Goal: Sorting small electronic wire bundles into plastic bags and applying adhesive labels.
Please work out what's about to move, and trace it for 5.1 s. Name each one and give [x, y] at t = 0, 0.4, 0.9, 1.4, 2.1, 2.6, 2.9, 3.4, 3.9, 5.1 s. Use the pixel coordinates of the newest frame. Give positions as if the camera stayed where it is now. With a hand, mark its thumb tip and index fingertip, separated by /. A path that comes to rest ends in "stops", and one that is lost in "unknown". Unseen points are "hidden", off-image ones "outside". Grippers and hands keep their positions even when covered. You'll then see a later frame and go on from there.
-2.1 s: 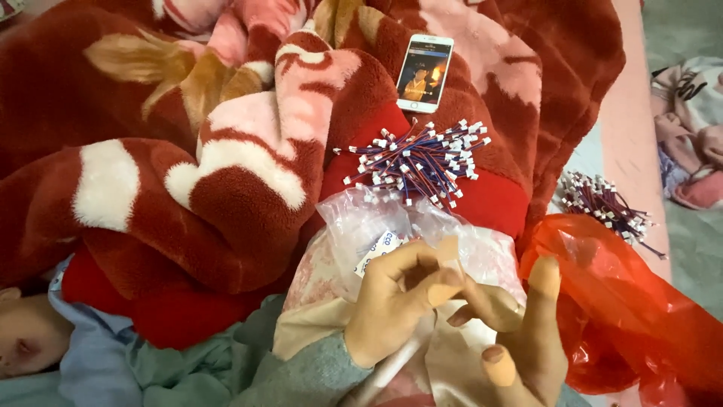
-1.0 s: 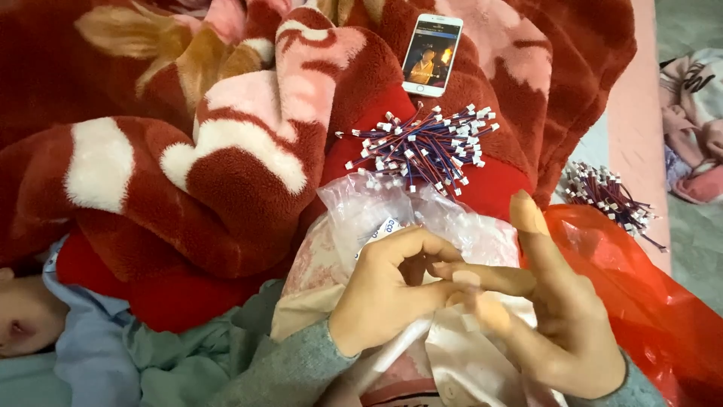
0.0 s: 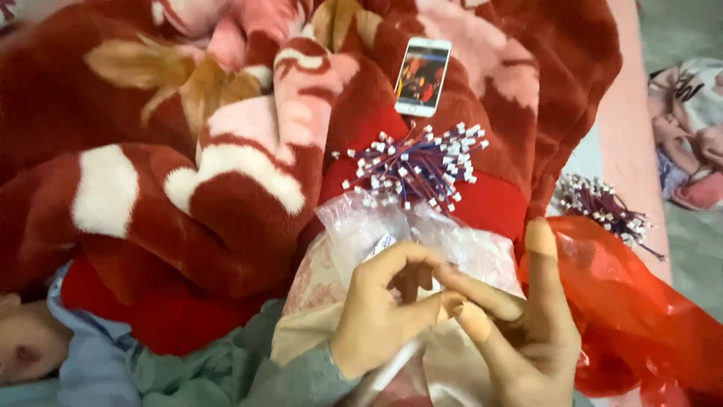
white paper wrapper scraps: hidden [442, 264] [442, 264] [477, 263] [496, 355] [481, 347] hidden hidden hidden [500, 289]
left hand: [451, 304]/[447, 274] [437, 293]/[430, 281] [380, 243]/[386, 231] [446, 262]/[450, 257] [427, 268]/[424, 264] [477, 319]/[474, 320] [509, 353]/[522, 325] [538, 277]/[548, 234] [542, 285]/[560, 266] [497, 292]/[498, 280]
right hand: [460, 324]/[539, 229] [473, 314]/[538, 232] [518, 290]/[512, 268] [469, 279]/[471, 224] [476, 345]/[471, 338] [481, 291]/[461, 302] [511, 272]/[496, 294] [486, 277]/[476, 243] [488, 275]/[472, 242] [505, 266]/[484, 243]

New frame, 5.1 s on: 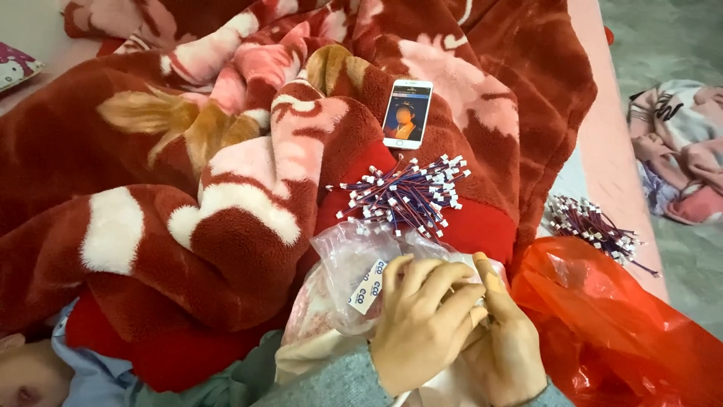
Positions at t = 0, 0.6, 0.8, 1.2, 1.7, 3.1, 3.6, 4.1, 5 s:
white eco bandage wrapper: [368, 286] [368, 286] [368, 286] [368, 286] [368, 286] hidden hidden [397, 289] [370, 282]
white paper wrapper scraps: [479, 303] hidden hidden hidden [460, 285] hidden hidden hidden hidden
left hand: [481, 307]/[482, 295] [475, 327]/[481, 318] [474, 328]/[487, 312] [476, 322]/[481, 314] [445, 294]/[452, 284] unknown
right hand: [493, 281]/[473, 260] [496, 284]/[479, 257] [490, 267]/[468, 242] [493, 280]/[471, 255] [469, 290]/[444, 290] [717, 285]/[710, 269] unknown

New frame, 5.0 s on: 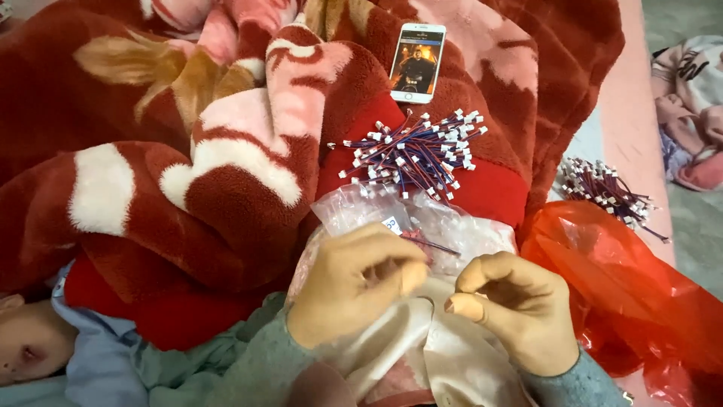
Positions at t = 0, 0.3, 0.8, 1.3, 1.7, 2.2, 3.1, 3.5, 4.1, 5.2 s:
white eco bandage wrapper: [390, 227] [390, 227] [390, 227] [390, 227] [390, 227] [390, 227] [378, 257] [382, 250] [408, 246] [469, 274]
left hand: [415, 273]/[420, 263] [440, 294]/[447, 277] [446, 282]/[459, 273] [464, 310]/[473, 304] [441, 291]/[452, 246] [473, 305]/[489, 291] [361, 252]/[354, 256] [367, 252]/[359, 254] [381, 260]/[374, 272] [423, 308]/[441, 254]
right hand: [457, 309]/[468, 288] [459, 308]/[452, 297] [454, 324]/[436, 280] [515, 284]/[447, 309] [488, 283]/[460, 275] [446, 298]/[437, 318] [473, 267]/[457, 253] [486, 252]/[472, 230] [461, 263]/[454, 233] [494, 272]/[476, 219]

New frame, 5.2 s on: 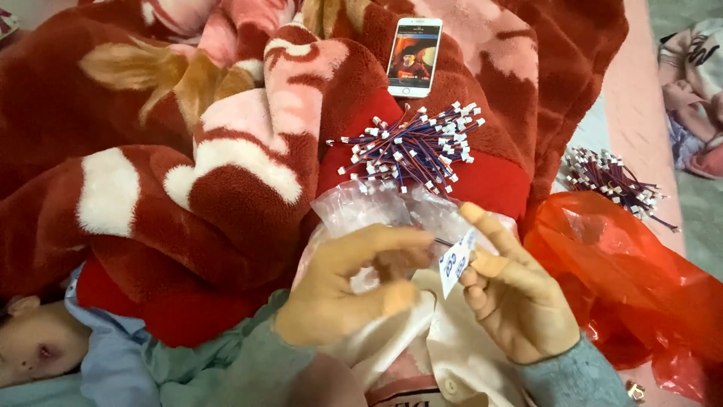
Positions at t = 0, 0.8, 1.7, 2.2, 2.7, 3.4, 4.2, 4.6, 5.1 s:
white eco bandage wrapper: [456, 262] [459, 254] [457, 277] [458, 272] [438, 256] [466, 250] [486, 260] [463, 240] [460, 237]
tan adhesive bandage: hidden hidden hidden hidden hidden [435, 239] [487, 260] [538, 246] [486, 257]
left hand: [411, 298]/[426, 244] [435, 287]/[451, 240] [436, 295]/[454, 267] [429, 295]/[451, 269] [425, 285]/[425, 281] [390, 238]/[401, 239] [462, 263]/[469, 262] [418, 240]/[420, 227] [467, 256]/[471, 246]
right hand: [484, 260]/[466, 209] [466, 277]/[464, 262] [487, 279]/[466, 285] [470, 278]/[453, 282] [446, 293]/[440, 283] [529, 272]/[521, 279] [504, 269]/[520, 214] [567, 255]/[572, 216] [508, 265]/[515, 220]

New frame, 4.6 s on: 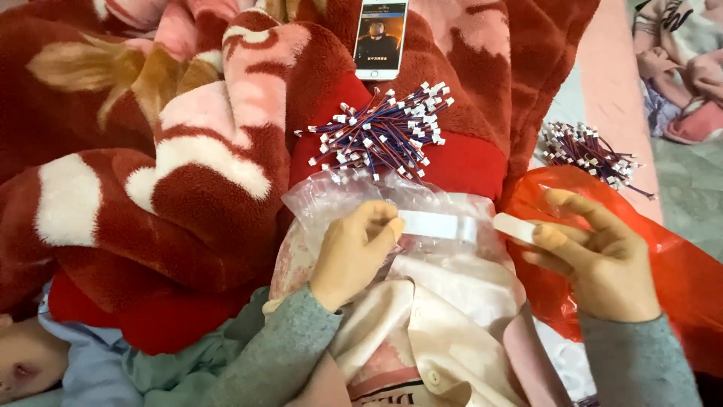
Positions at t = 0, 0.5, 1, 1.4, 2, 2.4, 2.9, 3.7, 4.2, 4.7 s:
tan adhesive bandage: [517, 228] [462, 242] [458, 248] [456, 240] [467, 244] [473, 260] [463, 261] [462, 271] [459, 283] [454, 282]
left hand: [394, 227]/[396, 214] [440, 242]/[445, 232] [402, 213]/[409, 200] [452, 261]/[457, 233] [452, 267]/[459, 257] [447, 310]/[457, 301] [426, 266]/[473, 256] [444, 276]/[480, 276] [432, 278]/[454, 271] [429, 280]/[459, 270]
right hand: [546, 236]/[551, 197] [485, 250]/[493, 203] [482, 250]/[474, 216] [475, 245]/[479, 209] [479, 241]/[474, 217] [496, 231]/[480, 217] [483, 257]/[469, 239] [480, 273]/[457, 266] [475, 273]/[447, 253] [466, 279]/[452, 202]

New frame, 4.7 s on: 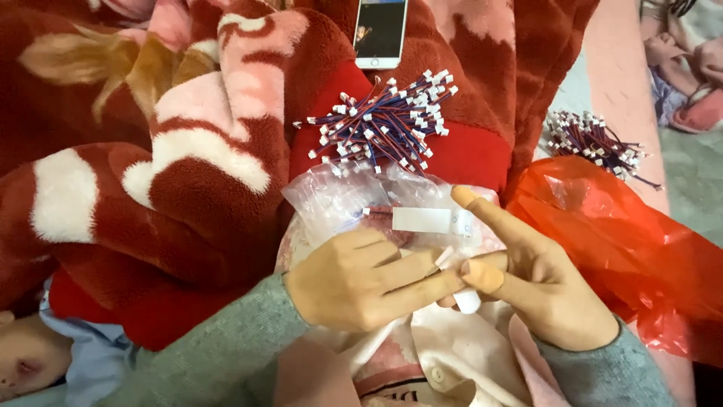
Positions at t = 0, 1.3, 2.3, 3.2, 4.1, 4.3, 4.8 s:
tan adhesive bandage: [459, 280] [444, 281] [448, 272] [445, 288] [452, 301] [452, 290] [452, 269]
left hand: [432, 279]/[464, 269] [429, 281]/[438, 274] [419, 266]/[438, 267] [424, 271]/[428, 272] [445, 302]/[451, 294] [439, 284]/[447, 287] [421, 308]/[451, 262]
right hand: [471, 277]/[456, 197] [463, 308]/[455, 194] [463, 273]/[463, 193] [455, 309]/[508, 216] [492, 281]/[579, 176] [458, 342]/[520, 281] [461, 296]/[519, 176]

